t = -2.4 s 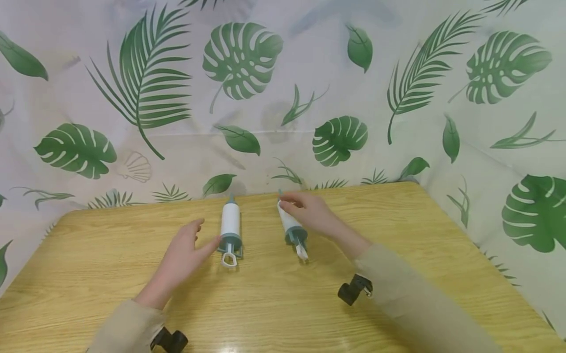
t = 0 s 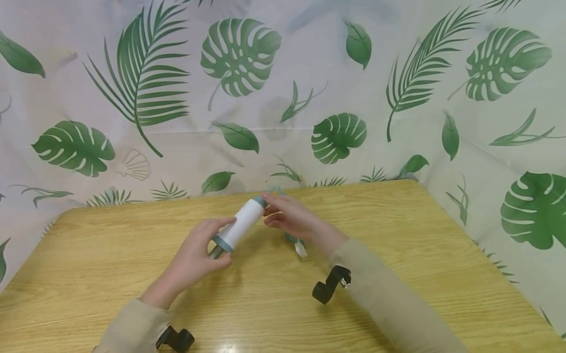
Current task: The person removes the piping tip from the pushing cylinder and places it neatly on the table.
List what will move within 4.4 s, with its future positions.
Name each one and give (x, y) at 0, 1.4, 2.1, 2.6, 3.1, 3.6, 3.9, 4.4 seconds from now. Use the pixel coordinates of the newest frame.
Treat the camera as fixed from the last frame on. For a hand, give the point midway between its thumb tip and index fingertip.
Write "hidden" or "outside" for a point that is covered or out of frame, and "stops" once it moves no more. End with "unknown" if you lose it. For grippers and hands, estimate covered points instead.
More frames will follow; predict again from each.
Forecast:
white piping syringe cylinder: (240, 225) (255, 264) (253, 276) stops
teal screw ring: (260, 203) (287, 257) (288, 271) stops
teal piping tip: (272, 191) (306, 252) (301, 269) stops
left hand: (246, 232) (265, 259) (265, 269) stops
right hand: (272, 199) (294, 246) (293, 265) (294, 263) stops

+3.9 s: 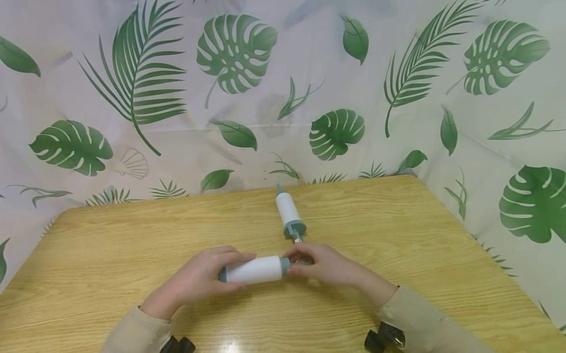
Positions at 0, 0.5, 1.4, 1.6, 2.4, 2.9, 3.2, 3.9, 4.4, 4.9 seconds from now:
white piping syringe cylinder: (251, 271) (251, 270) (252, 269) (252, 270) (251, 271) (251, 271) (250, 271) (248, 270) (239, 275) (238, 274)
left hand: (262, 263) (263, 263) (263, 264) (262, 264) (262, 265) (262, 265) (262, 265) (260, 264) (250, 268) (250, 267)

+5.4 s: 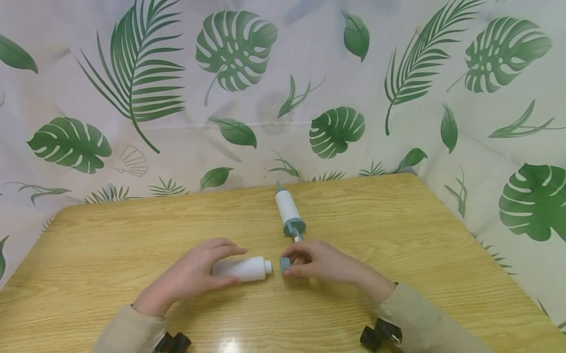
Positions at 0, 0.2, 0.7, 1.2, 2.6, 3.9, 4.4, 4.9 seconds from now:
teal screw ring: (285, 265) (278, 264) (271, 265) (264, 260) (270, 259) (315, 252) (320, 257) (321, 258)
teal piping tip: hidden hidden hidden (278, 261) (263, 260) (280, 256) (286, 259) (291, 260)
left hand: (256, 258) (264, 258) (278, 260) (274, 257) (277, 254) (287, 251) (295, 255) (293, 257)
right hand: (292, 258) (286, 257) (280, 258) (286, 256) (282, 252) (320, 247) (325, 250) (324, 254)

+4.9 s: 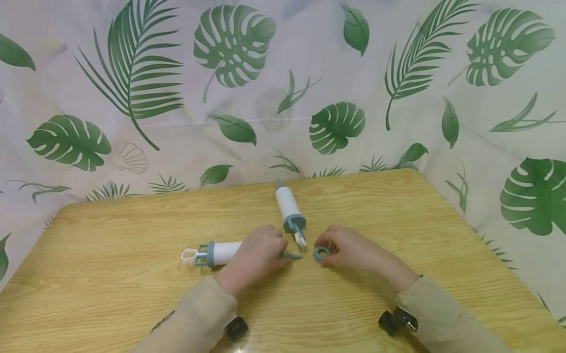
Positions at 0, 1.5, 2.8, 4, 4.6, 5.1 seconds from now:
white piping syringe cylinder: (287, 204) (287, 204) (283, 198) (259, 192) (256, 203) (259, 205)
teal screw ring: (281, 186) (281, 186) (278, 176) (288, 184) (282, 202) (282, 202)
teal piping tip: (279, 180) (279, 180) (276, 170) (303, 180) (298, 191) (295, 201)
left hand: (294, 253) (297, 228) (293, 211) (255, 197) (257, 203) (262, 205)
right hand: (324, 249) (312, 208) (292, 187) (301, 180) (288, 197) (286, 199)

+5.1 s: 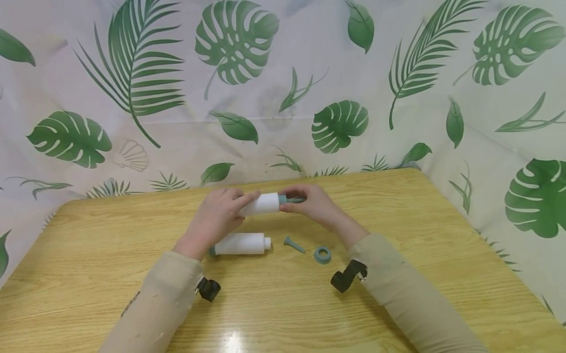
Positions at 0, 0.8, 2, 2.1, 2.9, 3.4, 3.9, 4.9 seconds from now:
white piping syringe cylinder: (260, 204) (253, 205) (253, 208) (253, 208) (253, 208) (250, 208) (247, 215) (251, 219)
teal screw ring: (283, 201) (278, 204) (279, 206) (280, 206) (283, 206) (286, 209) (288, 212) (276, 218)
left hand: (263, 204) (259, 204) (259, 206) (259, 207) (260, 207) (257, 207) (254, 211) (282, 217)
right hand: (288, 199) (289, 201) (289, 203) (289, 204) (290, 202) (295, 205) (296, 208) (285, 215)

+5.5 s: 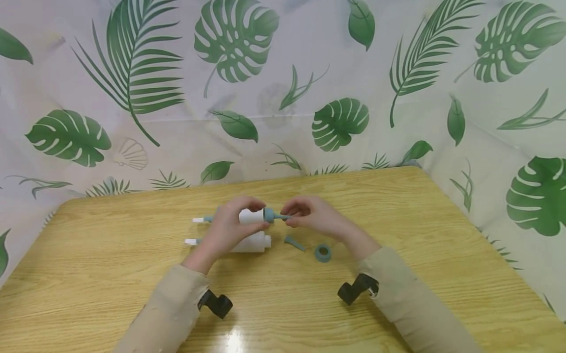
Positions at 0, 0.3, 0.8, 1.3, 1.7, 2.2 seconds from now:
teal screw ring: (269, 215) (272, 216) (276, 216) (284, 213) (310, 209) (316, 220)
left hand: (278, 212) (281, 214) (283, 214) (282, 214) (285, 215) (295, 219)
right hand: (292, 214) (291, 213) (286, 211) (293, 209) (314, 206) (320, 216)

